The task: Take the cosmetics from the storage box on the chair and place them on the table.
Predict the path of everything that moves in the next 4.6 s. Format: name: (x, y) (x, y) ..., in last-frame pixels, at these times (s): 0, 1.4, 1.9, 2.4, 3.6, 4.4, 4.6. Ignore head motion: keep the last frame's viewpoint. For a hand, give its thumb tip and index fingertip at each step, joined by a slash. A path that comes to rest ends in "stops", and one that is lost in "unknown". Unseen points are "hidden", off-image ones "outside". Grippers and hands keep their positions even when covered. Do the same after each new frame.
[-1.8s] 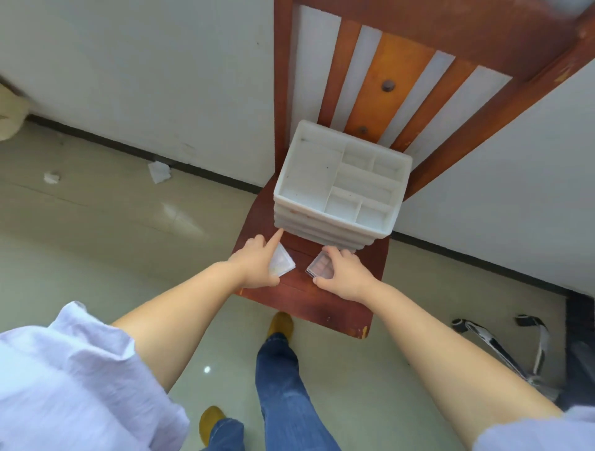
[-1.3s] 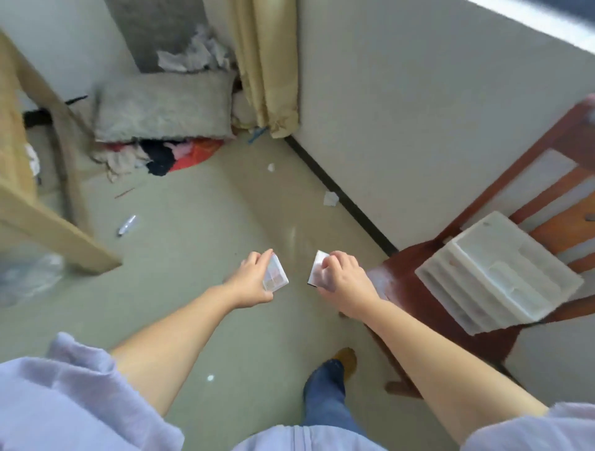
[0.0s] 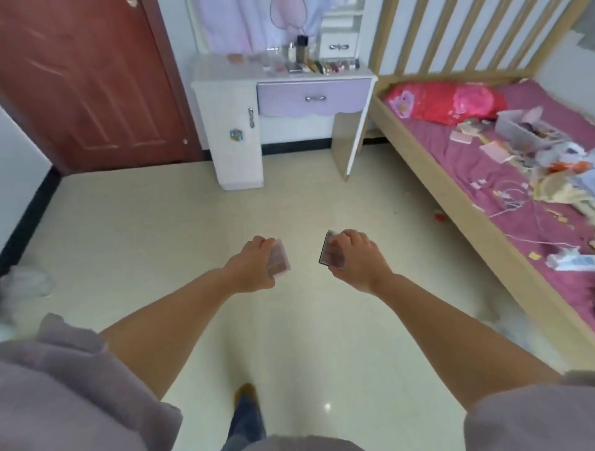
clear pastel eyeshadow palette: (278, 259) (224, 65) (237, 66) (238, 68) hidden hidden hidden
black-edged nine-shade eyeshadow palette: (331, 251) (248, 64) (249, 64) (249, 65) hidden hidden hidden
left hand: (271, 278)/(273, 240) (222, 70)/(221, 57) (235, 69)/(234, 60) (237, 71)/(238, 61) (319, 130)/(338, 129) (434, 355)/(475, 383) outside
right hand: (331, 267)/(334, 240) (247, 69)/(249, 61) (250, 67)/(250, 62) (248, 66)/(250, 64) (310, 158)/(328, 163) (379, 395)/(398, 441) outside

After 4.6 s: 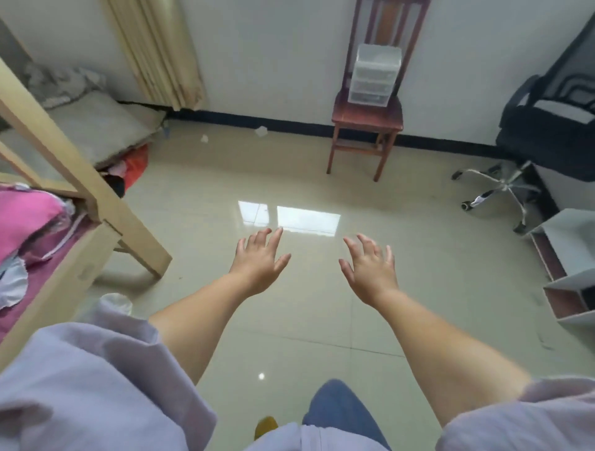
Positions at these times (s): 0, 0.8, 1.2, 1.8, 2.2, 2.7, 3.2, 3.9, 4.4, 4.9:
tan four-pan contour palette: hidden hidden hidden hidden hidden (365, 79) (363, 102) (357, 110) (359, 102) (353, 83)
silver square powder compact: hidden hidden hidden hidden hidden (374, 105) (371, 107) (375, 110) (378, 103) (368, 85)
clear plastic drawer: (368, 99) (368, 99) (368, 99) (368, 99) (369, 99) (369, 104) (370, 91) (370, 91) (370, 89) (371, 76)
left hand: (285, 251)/(278, 225) (357, 107)/(352, 97) (355, 69)/(353, 62) (359, 74)/(363, 64) (355, 76)/(362, 67) (354, 79)/(364, 65) (361, 107)/(364, 100) (360, 109)/(356, 112) (363, 103)/(357, 99) (356, 85)/(346, 83)
right hand: (343, 257)/(348, 236) (395, 113)/(399, 107) (384, 78)/(387, 76) (373, 93)/(372, 96) (370, 101)/(368, 101) (367, 113)/(365, 115) (373, 109)/(372, 106) (373, 109)/(373, 109) (377, 102)/(378, 99) (368, 85)/(366, 83)

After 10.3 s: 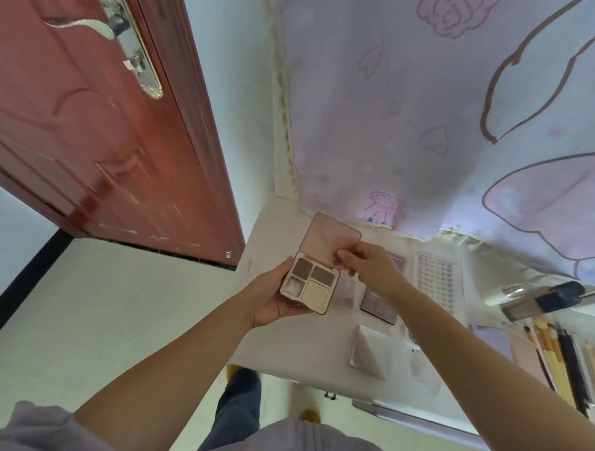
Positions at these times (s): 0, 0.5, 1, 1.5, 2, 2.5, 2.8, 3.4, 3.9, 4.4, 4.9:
tan four-pan contour palette: (310, 283) (278, 231) (276, 226) stops
silver square powder compact: (371, 352) (371, 352) (371, 352) (371, 351) (346, 327) (334, 289) (337, 279) (335, 270) (296, 279) (278, 274) (264, 277)
left hand: (294, 258)/(317, 273) (261, 223)/(270, 220) (256, 221)/(261, 215) (338, 325)/(348, 323) (339, 303)/(362, 330) (318, 268)/(353, 288) (322, 258)/(358, 280) (319, 245)/(349, 263) (287, 252)/(318, 275) (278, 262)/(271, 254) (249, 260)/(257, 263)
right hand: (341, 253)/(336, 255) (300, 209)/(296, 210) (306, 208)/(308, 207) (367, 330)/(367, 320) (335, 351)/(345, 326) (315, 307)/(331, 287) (318, 295)/(331, 274) (313, 278)/(322, 258) (321, 244)/(316, 246) (294, 247)/(287, 250) (283, 254)/(282, 261)

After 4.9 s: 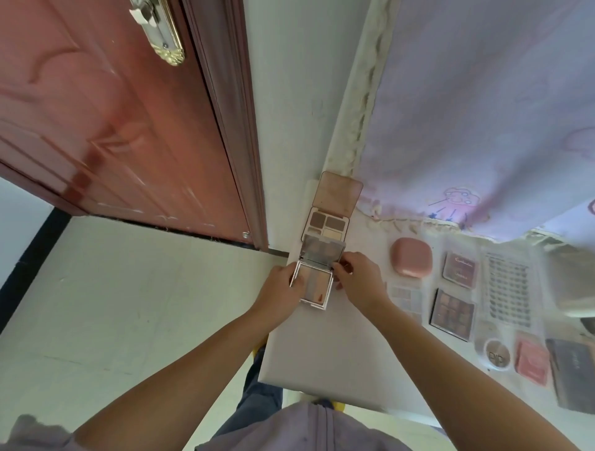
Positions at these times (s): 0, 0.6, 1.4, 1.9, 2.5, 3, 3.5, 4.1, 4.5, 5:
clear pastel eyeshadow palette: (406, 301) (406, 301) (383, 346) (339, 372) (300, 352) (318, 347) stops
silver square powder compact: (311, 285) (316, 263) (310, 276) stops
rounded pink powder compact: (411, 258) (411, 258) (411, 258) (411, 258) (411, 258) (411, 258) (414, 257) (408, 256) (420, 281) (392, 255)
left hand: (300, 272)/(307, 273) (327, 281)/(334, 277) (358, 308)/(389, 323) (312, 334)/(332, 338) (274, 321)/(284, 314) (271, 305)/(274, 289) (407, 249)/(407, 234) (399, 235)/(423, 257) (407, 252)/(439, 276) (369, 254)/(383, 260)
right hand: (337, 262)/(336, 270) (400, 286)/(394, 278) (379, 358)/(379, 326) (360, 313)/(350, 319) (318, 301)/(310, 303) (330, 305)/(331, 299) (421, 269)/(418, 246) (402, 273)/(413, 239) (448, 251)/(445, 246) (418, 232)/(410, 231)

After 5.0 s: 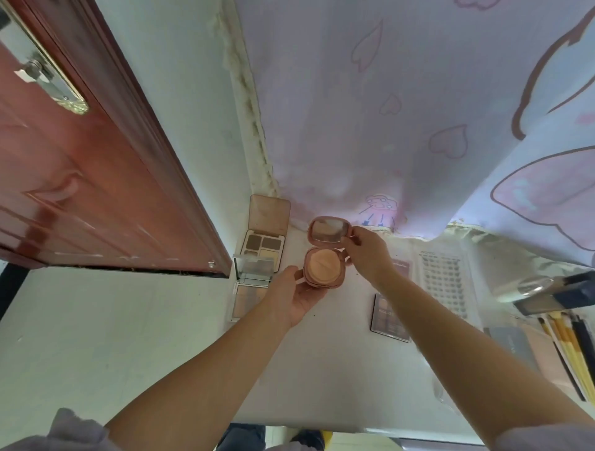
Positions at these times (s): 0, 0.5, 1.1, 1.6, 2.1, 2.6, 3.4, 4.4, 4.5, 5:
black-edged nine-shade eyeshadow palette: (388, 318) (388, 318) (388, 318) (388, 318) (388, 318) (388, 318) (388, 318) (388, 318) (388, 318) (370, 315)
rounded pink powder compact: (324, 267) (308, 246) stops
small clear four-shade eyeshadow palette: hidden hidden (393, 271) (380, 271) (351, 283) (350, 281) (324, 306) (300, 285) stops
left hand: (302, 269)/(314, 273) (302, 258)/(302, 255) (382, 272)/(393, 268) (373, 254)/(396, 275) (339, 263)/(372, 281) (344, 262)/(371, 277) (309, 298)/(330, 311) (317, 290)/(323, 276) (348, 295)/(353, 284) (356, 293)/(385, 314)
right hand: (348, 241)/(341, 241) (326, 223)/(326, 225) (395, 283)/(394, 260) (378, 286)/(381, 262) (349, 299)/(356, 261) (343, 297)/(348, 277) (347, 278)/(344, 281) (370, 266)/(365, 264) (387, 294)/(384, 288) (365, 338)/(372, 307)

